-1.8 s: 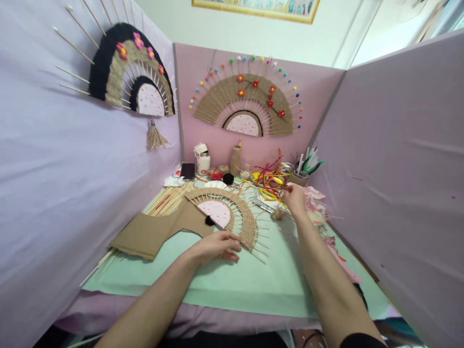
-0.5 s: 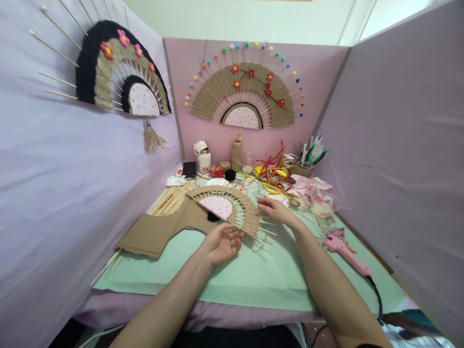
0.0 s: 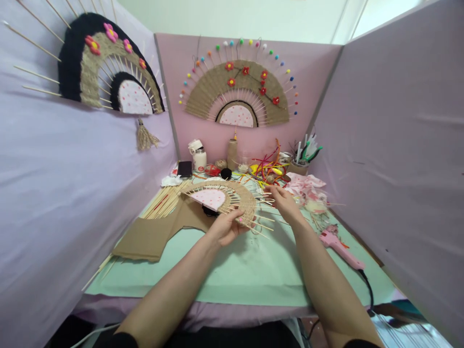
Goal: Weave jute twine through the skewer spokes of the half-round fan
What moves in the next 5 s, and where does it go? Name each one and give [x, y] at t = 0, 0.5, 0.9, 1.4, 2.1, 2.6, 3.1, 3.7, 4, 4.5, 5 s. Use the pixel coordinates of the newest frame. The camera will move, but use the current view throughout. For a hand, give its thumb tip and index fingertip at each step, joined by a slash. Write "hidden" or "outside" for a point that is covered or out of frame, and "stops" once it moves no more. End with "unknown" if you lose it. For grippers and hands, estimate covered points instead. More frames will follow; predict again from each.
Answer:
half-round woven fan with bare skewer spokes: [222, 198] [215, 164] [221, 173] [227, 176] [221, 177] [202, 173] [204, 173] [205, 177] stops
jute twine with small ball: [256, 230] [256, 230] [256, 230] [256, 230] [256, 230] [254, 221] [251, 224] [246, 221] [258, 208] [262, 200] [267, 200]
left hand: [245, 212]/[248, 207] [250, 206]/[253, 193] [252, 218]/[257, 206] [250, 221]/[254, 208] [223, 194]/[239, 192] [210, 186]/[221, 177] [211, 186]/[223, 178] [212, 187]/[225, 181] stops
right hand: [271, 186]/[265, 188] [264, 197]/[255, 194] [279, 195]/[261, 187] [280, 191]/[262, 188] [297, 187]/[265, 185] [258, 208]/[250, 209] [252, 221]/[249, 224] [246, 217]/[243, 225] [253, 204]/[253, 209] [262, 199]/[261, 201] [266, 198]/[266, 201]

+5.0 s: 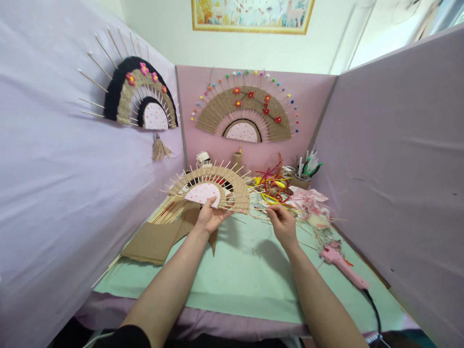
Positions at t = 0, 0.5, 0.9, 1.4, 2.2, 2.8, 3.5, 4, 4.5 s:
half-round woven fan with bare skewer spokes: [210, 189] [216, 190] [218, 192] [217, 190] [220, 189] [221, 189] [217, 189] [226, 194] [225, 193]
jute twine with small ball: [267, 209] [264, 219] [256, 219] [253, 223] [266, 219] [265, 216] [271, 212] [263, 213] [267, 210]
left hand: [217, 197]/[227, 193] [219, 198]/[229, 195] [222, 200]/[234, 197] [221, 198]/[232, 195] [220, 200]/[230, 199] [220, 199]/[229, 197] [218, 197]/[225, 196] [223, 200]/[233, 202] [223, 202]/[232, 204]
right hand: [267, 209]/[268, 212] [266, 215]/[266, 219] [253, 217]/[254, 223] [251, 222]/[250, 225] [270, 217]/[272, 219] [270, 214]/[270, 210] [275, 208]/[278, 205] [264, 212]/[262, 213] [268, 209]/[270, 215]

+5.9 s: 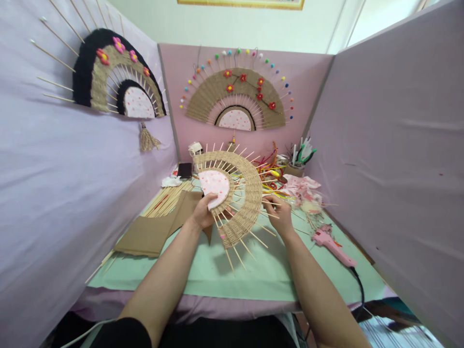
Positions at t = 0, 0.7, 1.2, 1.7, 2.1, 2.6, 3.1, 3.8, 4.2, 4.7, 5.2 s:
half-round woven fan with bare skewer spokes: [227, 191] [224, 186] [225, 189] [223, 192] [224, 191] [230, 192] [226, 195] [217, 201] [222, 205] stops
jute twine with small ball: [264, 199] [269, 196] [270, 196] [274, 194] [273, 194] [267, 197] [267, 200] [266, 197] [259, 202] [263, 201] [274, 197]
left hand: [217, 195]/[227, 201] [213, 189]/[224, 192] [216, 192]/[224, 189] [213, 192]/[220, 190] [213, 192]/[220, 192] [218, 194]/[224, 195] [214, 194]/[220, 196] [204, 201]/[212, 201] [206, 204]/[215, 202] stops
right hand: [263, 199]/[262, 204] [269, 197]/[268, 199] [271, 196]/[271, 198] [276, 195]/[274, 195] [275, 195]/[274, 197] [266, 197]/[265, 199] [266, 199]/[269, 204] [267, 198]/[267, 200] [259, 201]/[259, 205] [262, 198]/[269, 205] [276, 194]/[273, 193]

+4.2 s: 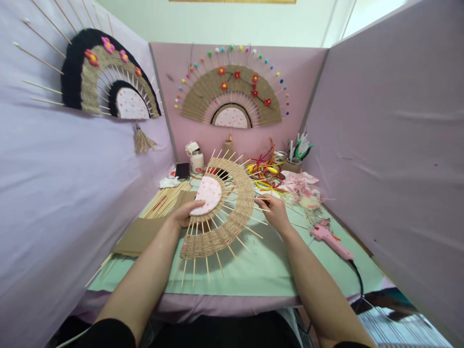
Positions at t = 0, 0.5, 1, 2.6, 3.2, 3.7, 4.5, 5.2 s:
half-round woven fan with bare skewer spokes: [220, 204] [218, 203] [218, 205] [205, 189] [191, 187] [195, 188] [216, 201] [219, 208]
jute twine with small ball: [257, 200] [261, 199] [271, 194] hidden [275, 175] [246, 218] hidden [271, 183]
left hand: [204, 204]/[213, 202] [205, 204]/[213, 202] [204, 205]/[213, 202] [194, 190]/[205, 194] [181, 189]/[187, 193] [185, 188]/[192, 193] [201, 198]/[214, 196] [202, 205]/[214, 202]
right hand: [256, 199]/[257, 203] [259, 196]/[266, 202] [273, 191]/[270, 190] unknown

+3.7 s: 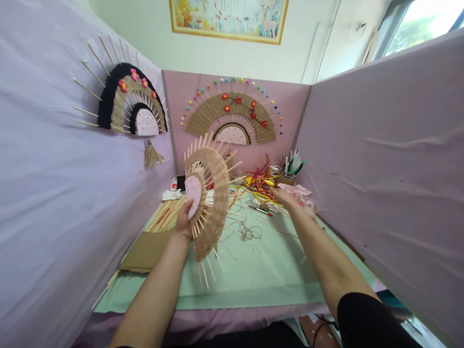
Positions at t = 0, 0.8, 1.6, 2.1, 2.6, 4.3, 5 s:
half-round woven fan with bare skewer spokes: [204, 200] [223, 212] [226, 219] [229, 223] [231, 225] [238, 232] [229, 250]
jute twine with small ball: [249, 229] hidden [274, 196] [281, 193] [278, 192] [272, 204] [261, 203]
left hand: [194, 201]/[202, 205] [209, 210]/[221, 208] [210, 216]/[221, 214] [214, 219]/[224, 216] [216, 221]/[227, 219] [225, 198]/[225, 201] [225, 214]/[226, 212]

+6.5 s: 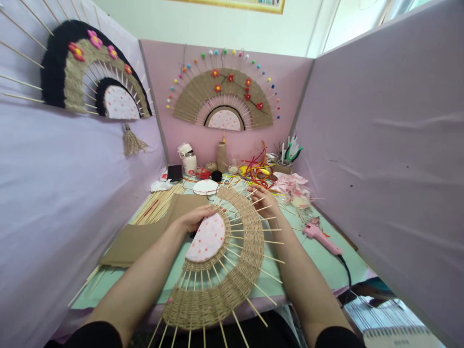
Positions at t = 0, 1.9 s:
jute twine with small ball: [249, 189] [228, 182]
left hand: [218, 211]/[221, 211] [221, 188]/[228, 192]
right hand: [252, 189]/[253, 186] [229, 187]/[231, 183]

